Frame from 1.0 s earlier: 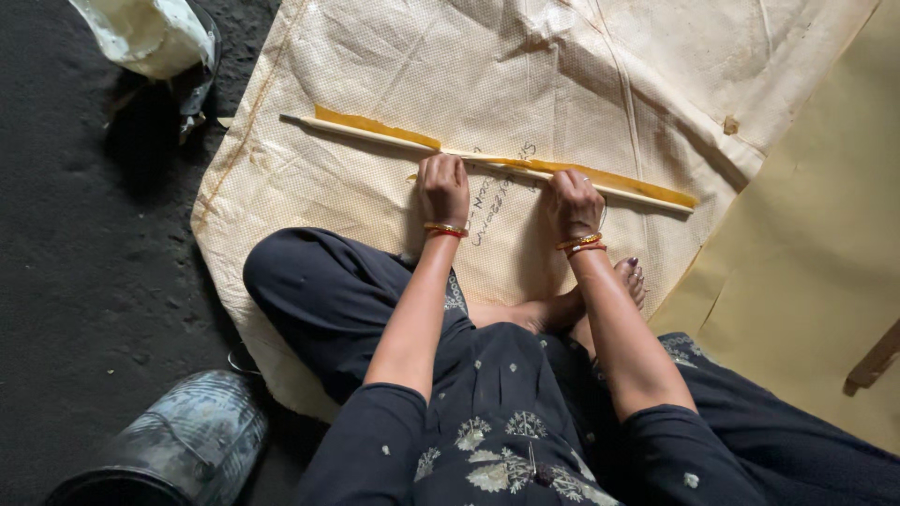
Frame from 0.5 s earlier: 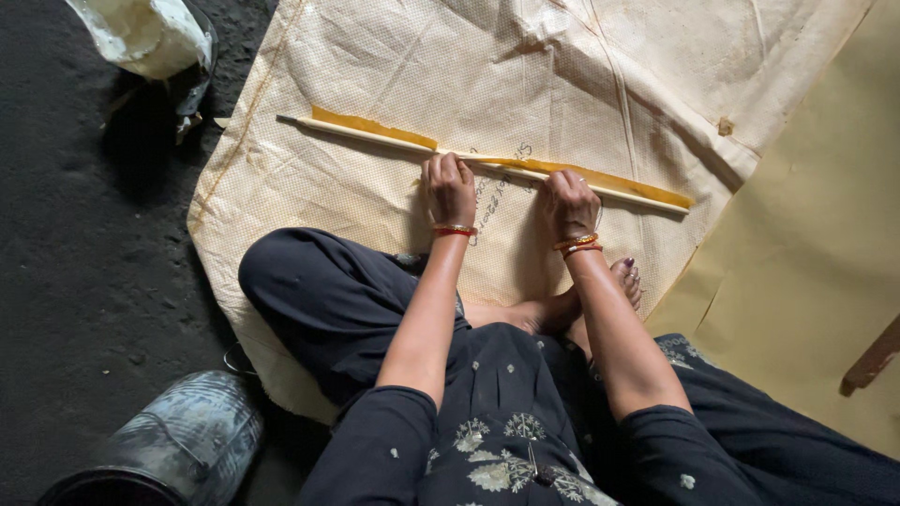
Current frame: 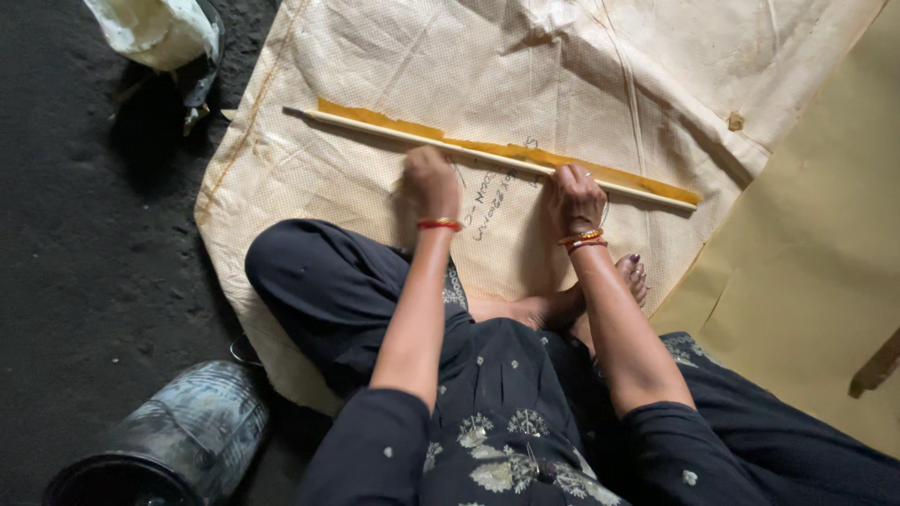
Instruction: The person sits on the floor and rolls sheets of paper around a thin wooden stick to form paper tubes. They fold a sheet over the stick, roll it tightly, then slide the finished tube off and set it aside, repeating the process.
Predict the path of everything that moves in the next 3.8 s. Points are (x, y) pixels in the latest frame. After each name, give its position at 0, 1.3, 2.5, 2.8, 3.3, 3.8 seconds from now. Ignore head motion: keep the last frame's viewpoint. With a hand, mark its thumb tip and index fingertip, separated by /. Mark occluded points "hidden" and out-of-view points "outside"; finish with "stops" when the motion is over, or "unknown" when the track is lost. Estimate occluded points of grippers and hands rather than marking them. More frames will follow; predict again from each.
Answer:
thin stick wrapped in yellow-edged paper: (494, 156) (514, 155) (504, 143) (516, 146) (504, 149) (500, 146)
left hand: (431, 151)/(431, 155) (522, 183)/(513, 148) (550, 177)/(535, 156) stops
right hand: (557, 176)/(559, 180) (592, 177)/(597, 173) (267, 34)/(240, 5) (414, 87)/(382, 99) (446, 103)/(421, 119) (418, 93)/(388, 102)

